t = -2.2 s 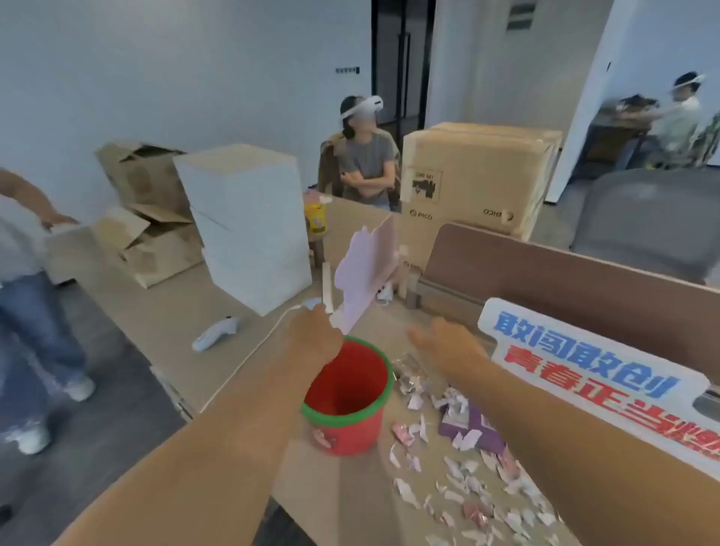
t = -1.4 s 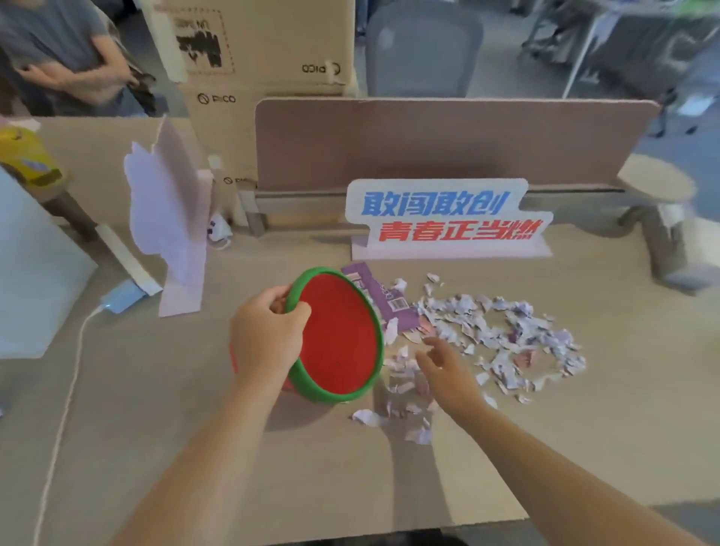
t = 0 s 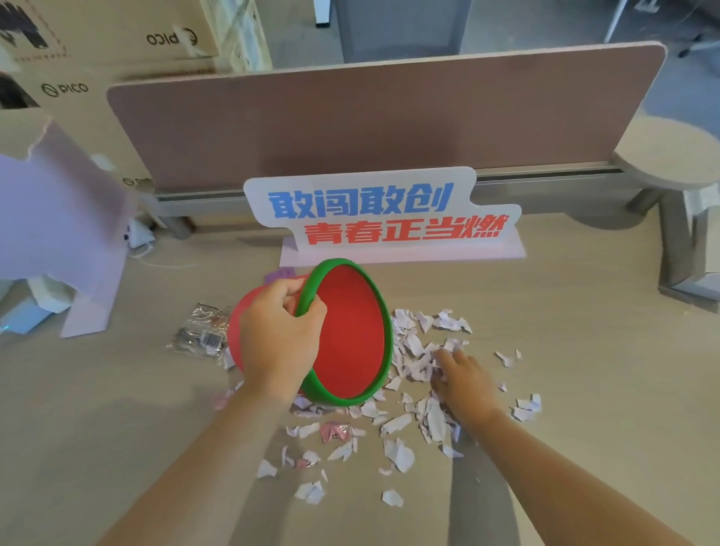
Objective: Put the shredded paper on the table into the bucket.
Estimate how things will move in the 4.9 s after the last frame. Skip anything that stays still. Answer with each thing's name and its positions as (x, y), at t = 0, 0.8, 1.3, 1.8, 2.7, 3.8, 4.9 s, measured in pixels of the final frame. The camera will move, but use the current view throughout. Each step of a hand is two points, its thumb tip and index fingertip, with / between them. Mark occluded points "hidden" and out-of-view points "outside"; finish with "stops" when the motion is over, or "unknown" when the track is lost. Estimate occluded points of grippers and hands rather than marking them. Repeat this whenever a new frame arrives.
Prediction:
red bucket with green rim: (330, 333) (324, 337) (345, 348) (335, 349) (291, 361) (313, 334) (279, 336)
shredded paper scraps: (422, 371) (324, 344) (411, 406) (411, 406) (394, 344) (305, 344) (264, 352)
left hand: (314, 294)/(316, 284) (293, 296)/(294, 284) (322, 306)/(321, 292) (305, 314)/(305, 299) (264, 334)/(262, 314) (280, 310)/(280, 290) (255, 319)/(249, 294)
right hand: (437, 369)/(438, 360) (297, 331)/(317, 324) (532, 377)/(527, 371) (420, 402)/(442, 385) (410, 333)/(406, 353) (499, 329)/(504, 325) (382, 310)/(383, 309)

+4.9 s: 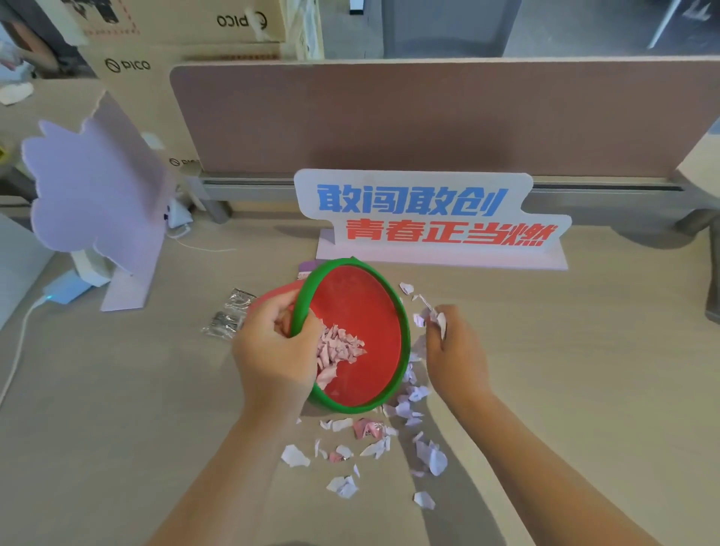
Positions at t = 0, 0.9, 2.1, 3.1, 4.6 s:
red bucket with green rim: (343, 335) (374, 383) (363, 380) (328, 370) (280, 396)
shredded paper scraps: (335, 351) (355, 428) (354, 415) (308, 404) (246, 436)
left hand: (313, 314)/(314, 289) (351, 344)/(357, 323) (344, 346)/(349, 323) (297, 336)/(298, 317) (237, 363)/(235, 337)
right hand: (432, 315)/(430, 313) (517, 475)/(515, 471) (489, 393)/(493, 380) (393, 443)/(399, 416) (414, 368)/(407, 360)

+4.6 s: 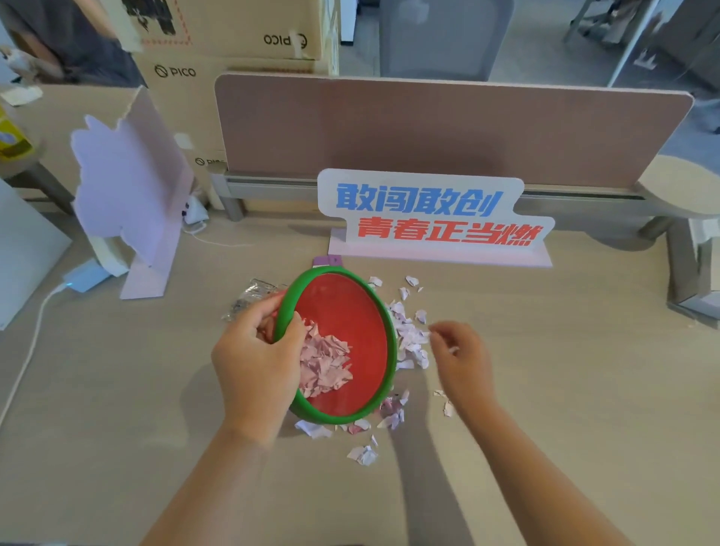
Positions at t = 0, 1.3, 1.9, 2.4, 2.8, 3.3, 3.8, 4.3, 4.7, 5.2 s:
red bucket with green rim: (333, 344) (339, 340) (331, 326) (323, 297) (321, 294) (335, 317) (335, 317) (307, 298) (288, 299) (301, 305)
shredded paper scraps: (323, 360) (338, 355) (331, 338) (323, 306) (322, 305) (342, 331) (336, 338) (311, 308) (290, 309) (301, 315)
left hand: (297, 316)/(295, 294) (321, 316)/(325, 297) (312, 303)/(314, 281) (304, 278)/(309, 256) (302, 275)/(311, 249) (323, 294)/(326, 271) (317, 292)/(327, 271) (281, 281)/(280, 259) (257, 281)/(252, 264) (269, 285)/(266, 268)
right hand: (433, 337)/(427, 330) (364, 344)/(360, 344) (404, 347)/(422, 318) (385, 336)/(389, 333) (387, 334)/(391, 336) (368, 285)/(364, 289) (329, 318)/(332, 308) (411, 274)/(414, 271) (351, 310)/(355, 288) (389, 307)/(392, 311)

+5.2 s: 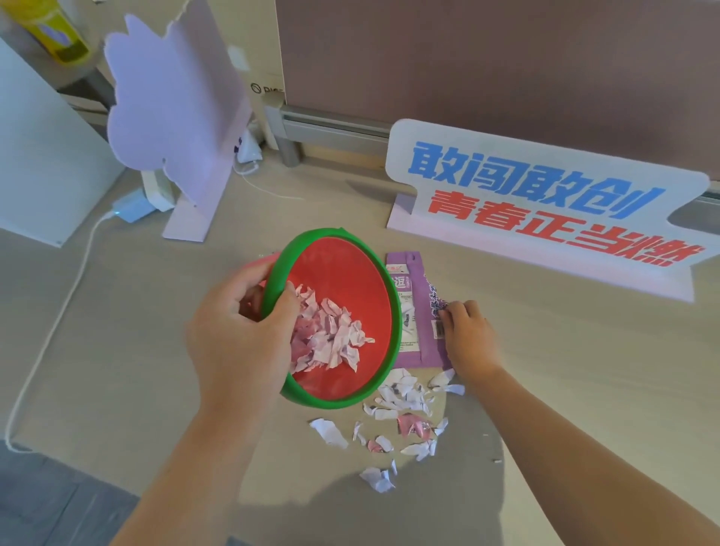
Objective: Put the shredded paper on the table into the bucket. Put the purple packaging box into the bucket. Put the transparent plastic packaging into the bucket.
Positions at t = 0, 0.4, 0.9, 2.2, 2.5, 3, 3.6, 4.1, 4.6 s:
red bucket with green rim: (328, 319) (337, 337) (337, 344) (312, 332) (311, 341) (292, 370) (210, 354) (109, 313) (121, 290)
purple snack package: (414, 311) (414, 311) (414, 311) (442, 324) (463, 291) (323, 322) (245, 379) (126, 338) (143, 316)
transparent plastic wrapper: (286, 257) (286, 257) (286, 257) (286, 257) (286, 257) (286, 257) (286, 258) (286, 259) (304, 264)
shredded paper scraps: (326, 333) (336, 356) (334, 363) (304, 350) (308, 362) (270, 426) (177, 356) (110, 305) (129, 286)
left hand: (292, 283)/(291, 261) (299, 296)/(299, 279) (303, 302)/(301, 278) (274, 291)/(272, 273) (270, 296)/(266, 279) (256, 311)/(261, 290) (156, 317)/(158, 307) (100, 285)/(77, 263) (117, 260)/(109, 237)
right hand: (446, 310)/(449, 312) (478, 268)/(466, 284) (385, 292)/(371, 290) (432, 311)/(443, 309) (449, 270)/(464, 261) (312, 304)/(326, 291) (238, 327)/(255, 306) (291, 267)/(309, 240) (295, 281)/(306, 255)

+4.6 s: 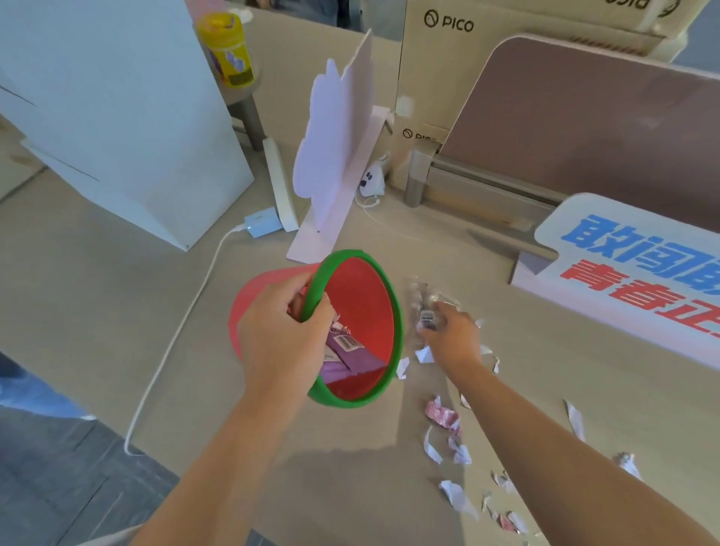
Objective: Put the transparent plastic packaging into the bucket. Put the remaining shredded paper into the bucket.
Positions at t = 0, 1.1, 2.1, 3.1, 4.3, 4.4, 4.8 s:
red bucket with green rim: (331, 329) (312, 396) (311, 309) (347, 365) (350, 347) (351, 344) (352, 337)
purple snack package: (347, 358) (334, 448) (305, 350) (341, 411) (339, 389) (340, 384) (338, 377)
transparent plastic wrapper: (431, 310) (354, 416) (328, 329) (370, 381) (362, 361) (362, 357) (360, 349)
shredded paper scraps: (338, 326) hidden hidden (370, 327) (371, 332) (371, 328) (371, 320)
left hand: (325, 297)/(334, 277) (314, 353)/(322, 333) (292, 272)/(297, 258) (333, 312)/(337, 300) (343, 302)/(355, 287) (342, 299)/(352, 284) (339, 293)/(345, 278)
right hand: (424, 327)/(433, 301) (386, 367)/(398, 329) (375, 367)/(384, 338) (382, 277)/(364, 301) (445, 373)/(470, 355) (453, 372)/(466, 361) (451, 380)/(453, 379)

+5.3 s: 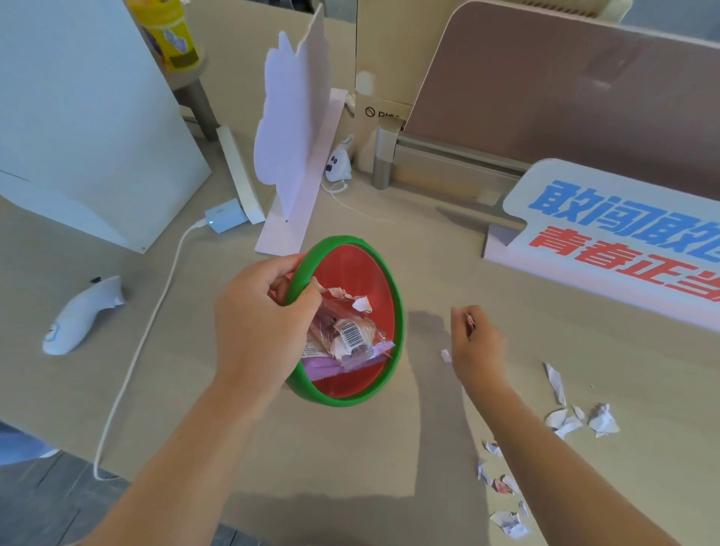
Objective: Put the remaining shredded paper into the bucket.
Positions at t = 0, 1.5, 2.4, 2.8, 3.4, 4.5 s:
red bucket with green rim: (338, 321) (370, 356) (469, 452) (463, 434) (471, 404) (466, 394)
purple snack package: (330, 366) (376, 403) (454, 507) (449, 488) (459, 455) (442, 445)
transparent plastic wrapper: (347, 333) (387, 371) (473, 473) (465, 455) (476, 423) (436, 407)
shredded paper scraps: (352, 301) (389, 362) (478, 469) (474, 449) (481, 416) (433, 345)
left hand: (317, 279)/(321, 262) (357, 307)/(363, 289) (444, 379)/(457, 382) (432, 360)/(447, 360) (443, 344)/(456, 336) (435, 328)/(469, 336)
right hand: (455, 310)/(454, 329) (471, 333)/(464, 334) (479, 488)/(560, 456) (489, 436)/(519, 398) (522, 409)/(520, 422) (421, 328)/(429, 343)

